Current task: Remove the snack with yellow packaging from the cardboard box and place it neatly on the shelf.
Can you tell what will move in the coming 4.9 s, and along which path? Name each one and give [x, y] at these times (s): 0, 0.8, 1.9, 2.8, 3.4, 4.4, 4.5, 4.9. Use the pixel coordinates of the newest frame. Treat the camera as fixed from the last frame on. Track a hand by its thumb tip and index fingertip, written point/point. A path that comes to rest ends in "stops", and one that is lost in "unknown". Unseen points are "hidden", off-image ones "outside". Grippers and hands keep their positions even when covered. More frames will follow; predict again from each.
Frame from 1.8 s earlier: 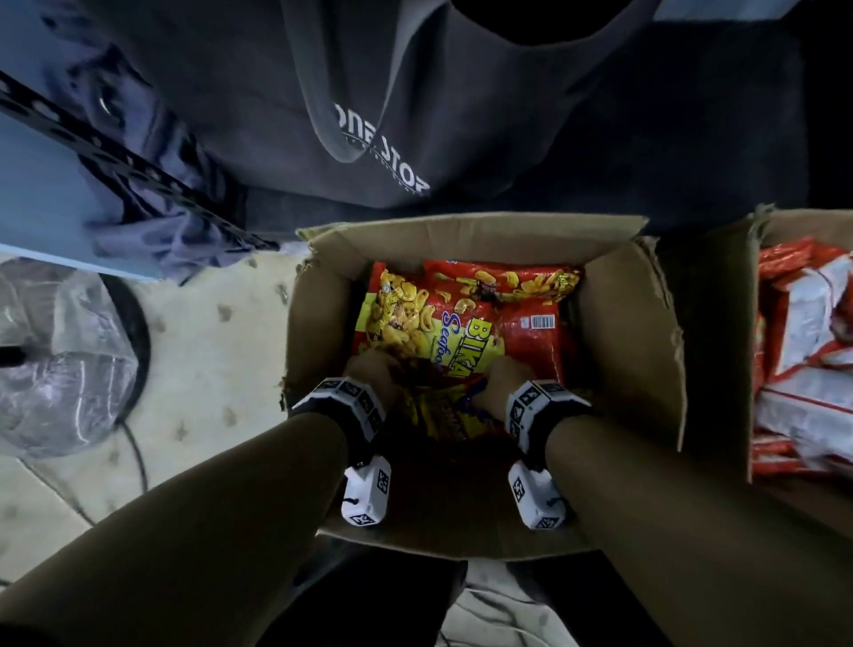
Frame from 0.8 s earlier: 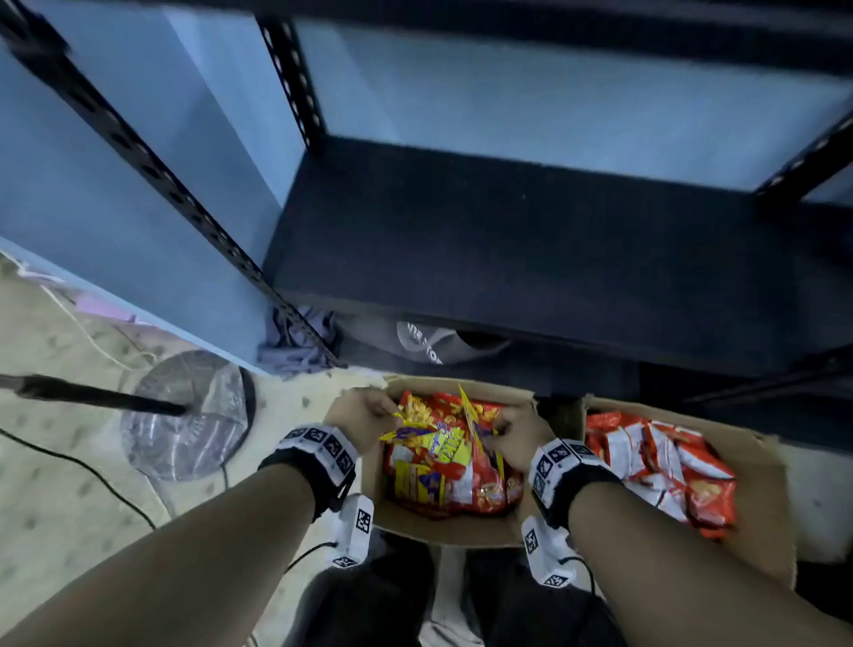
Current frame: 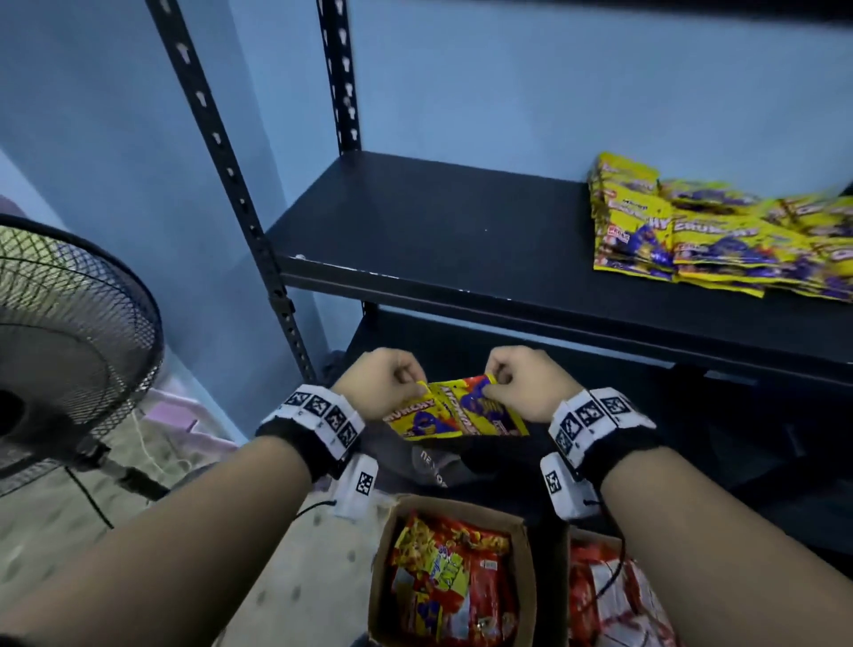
yellow Crunchy snack packet: [421, 416] [447, 255] [443, 258] [526, 189] [771, 167] [812, 189] [813, 189] [797, 201]
yellow Crunchy snack packet: [481, 406] [523, 236] [519, 271] [593, 214] outside [839, 212] [845, 206] [845, 206]
left hand: [425, 390]/[422, 388] [472, 191]/[468, 189] [455, 267]/[437, 235] [510, 208]/[499, 179] [754, 197]/[745, 182] [795, 214]/[799, 171] [801, 214]/[802, 173] [791, 225]/[756, 195]
right hand: [484, 391]/[491, 388] [556, 212]/[568, 216] [511, 270]/[551, 263] [606, 194]/[624, 186] outside outside outside outside

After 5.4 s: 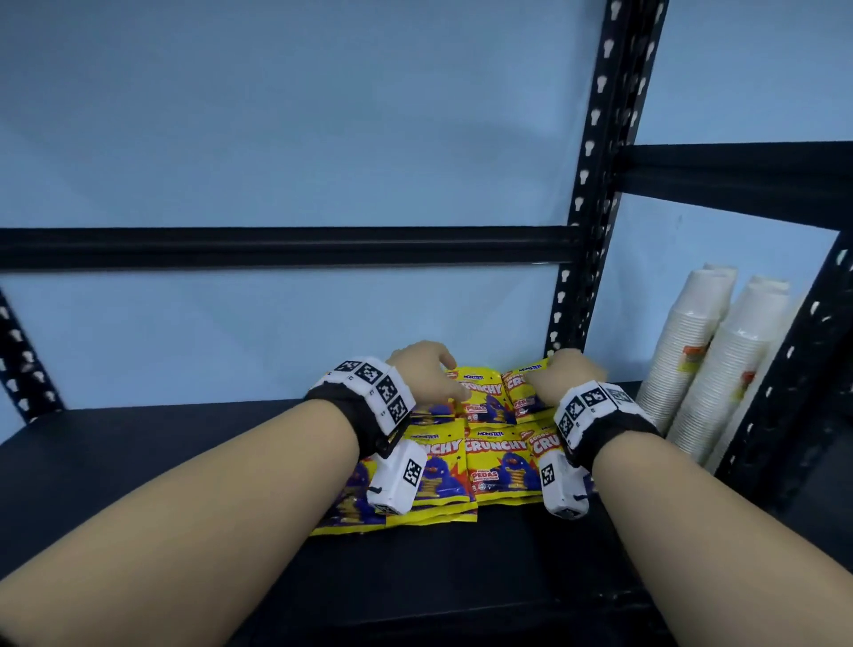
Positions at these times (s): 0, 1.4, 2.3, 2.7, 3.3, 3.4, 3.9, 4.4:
left hand: [473, 394]/[454, 366] outside outside outside outside outside outside outside
right hand: [529, 377]/[547, 385] outside outside outside outside outside outside outside

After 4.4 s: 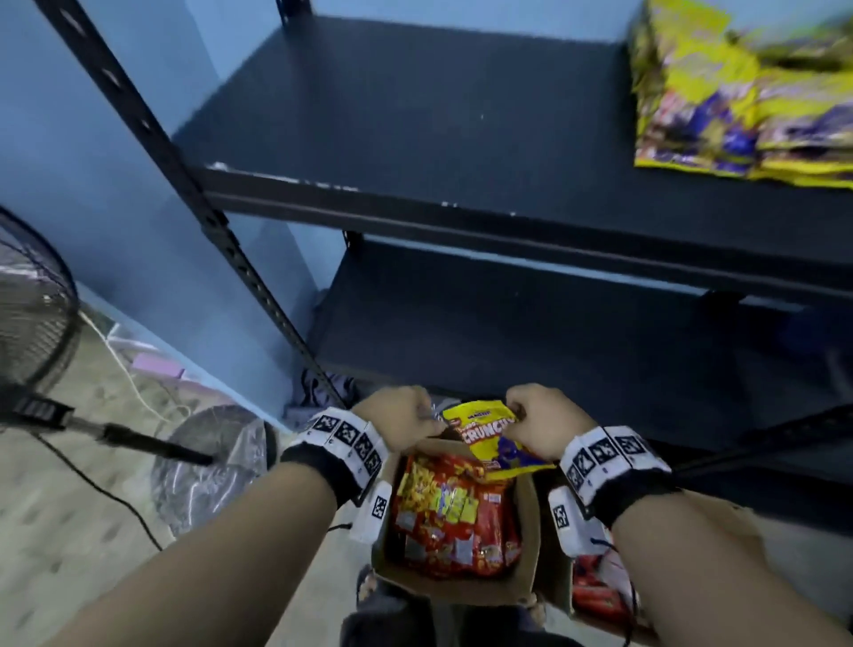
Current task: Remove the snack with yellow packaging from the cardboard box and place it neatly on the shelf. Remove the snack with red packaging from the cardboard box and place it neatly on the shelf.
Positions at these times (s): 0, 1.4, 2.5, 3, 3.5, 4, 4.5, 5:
yellow Crunchy snack packet: [490, 438] outside outside stops
red Bika Seafood snack bag: [450, 499] [450, 499] [450, 499] [450, 499] [450, 499] [454, 494] [449, 508] [444, 523]
left hand: [445, 423]/[429, 418] [676, 203]/[610, 135] [639, 205]/[615, 175] [459, 359]/[457, 339] [440, 488]/[427, 471] [455, 505]/[440, 469] [434, 494]/[429, 471] [440, 513]/[439, 499]
right hand: [508, 428]/[522, 423] outside [806, 99]/[829, 99] [526, 370]/[530, 363] [500, 516]/[503, 509] [479, 509]/[497, 508] [478, 506]/[495, 509] [476, 512]/[486, 508]

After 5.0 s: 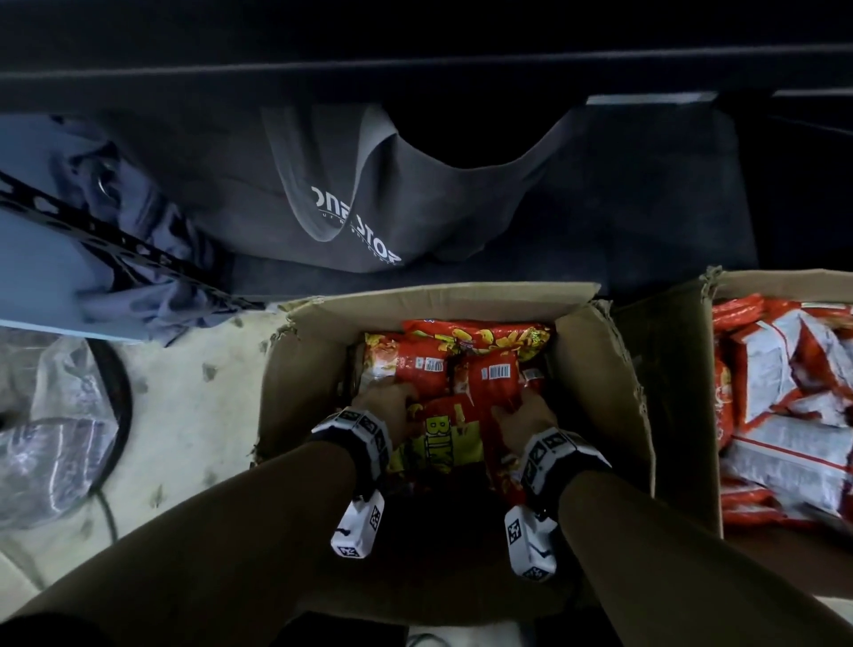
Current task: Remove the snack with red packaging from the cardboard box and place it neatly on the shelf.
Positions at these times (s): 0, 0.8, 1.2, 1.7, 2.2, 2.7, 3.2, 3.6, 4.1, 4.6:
red Bika Seafood snack bag: [433, 438] [395, 495] hidden hidden hidden hidden hidden hidden hidden hidden
red Bika Seafood snack bag: [492, 407] [668, 437] hidden hidden hidden hidden hidden hidden hidden hidden
left hand: [423, 425]/[418, 400] [295, 437]/[258, 436] unknown
right hand: [490, 407]/[506, 394] [686, 377]/[625, 339] unknown

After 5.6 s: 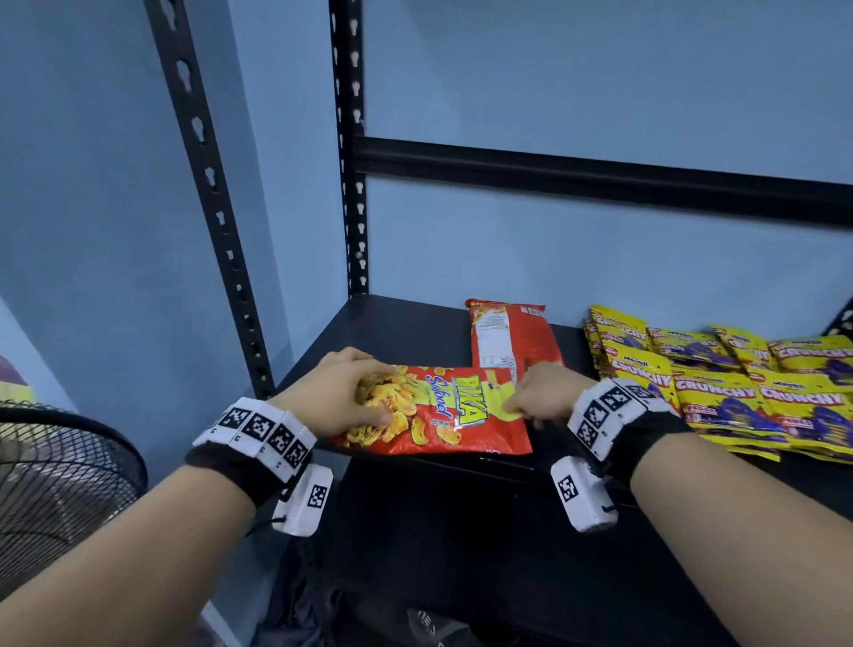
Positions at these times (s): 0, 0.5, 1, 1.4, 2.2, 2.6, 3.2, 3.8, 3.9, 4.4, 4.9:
red Bika Seafood snack bag: [433, 410] [432, 410] [431, 409] [431, 409] [446, 409] [445, 409] [443, 389] [437, 345] [429, 324] [425, 282] [432, 260]
left hand: [394, 419]/[397, 366] [428, 376]/[419, 358] [429, 377]/[420, 356] [427, 376]/[420, 356] [424, 379]/[415, 356] [421, 379]/[414, 357] [420, 376]/[401, 346] [403, 396]/[413, 366] [403, 378]/[407, 348] [413, 335]/[406, 305] [421, 304]/[405, 274]
right hand: [510, 407]/[527, 417] [442, 379]/[447, 365] [450, 393]/[484, 372] [452, 393]/[487, 374] [492, 397]/[530, 405] [498, 396]/[533, 396] [504, 362]/[506, 367] [508, 242]/[508, 257] [535, 274]/[532, 287] [505, 377]/[510, 343] [505, 383]/[510, 347]

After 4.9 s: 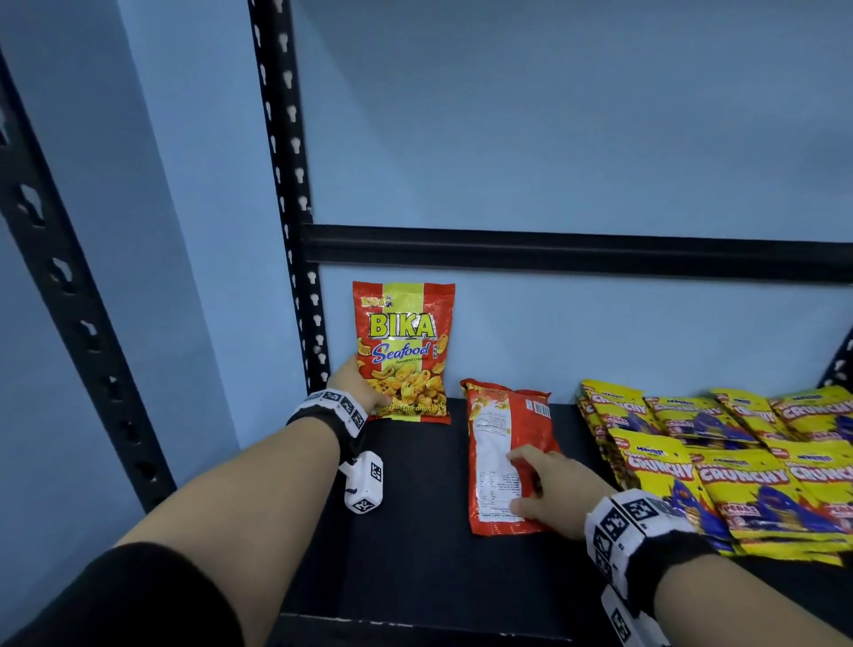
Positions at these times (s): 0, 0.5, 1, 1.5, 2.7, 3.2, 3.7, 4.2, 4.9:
red Bika Seafood snack bag: [510, 456] [505, 473] [527, 559] [571, 592] [485, 612] [486, 599] [478, 596] [502, 591] [511, 478]
left hand: [394, 401]/[371, 366] [413, 408]/[386, 411] [479, 583]/[465, 529] [449, 561]/[466, 478] [376, 559]/[376, 560] [364, 564]/[372, 567] [367, 567]/[376, 570] [378, 573]/[367, 539] [475, 508]/[459, 458]
right hand: [508, 500]/[506, 448] [494, 521]/[499, 461] outside/[513, 537] [575, 505]/[583, 527] [456, 537]/[466, 483] [416, 562]/[431, 493] [498, 536]/[523, 491] [573, 482]/[548, 464] [500, 432]/[546, 358]

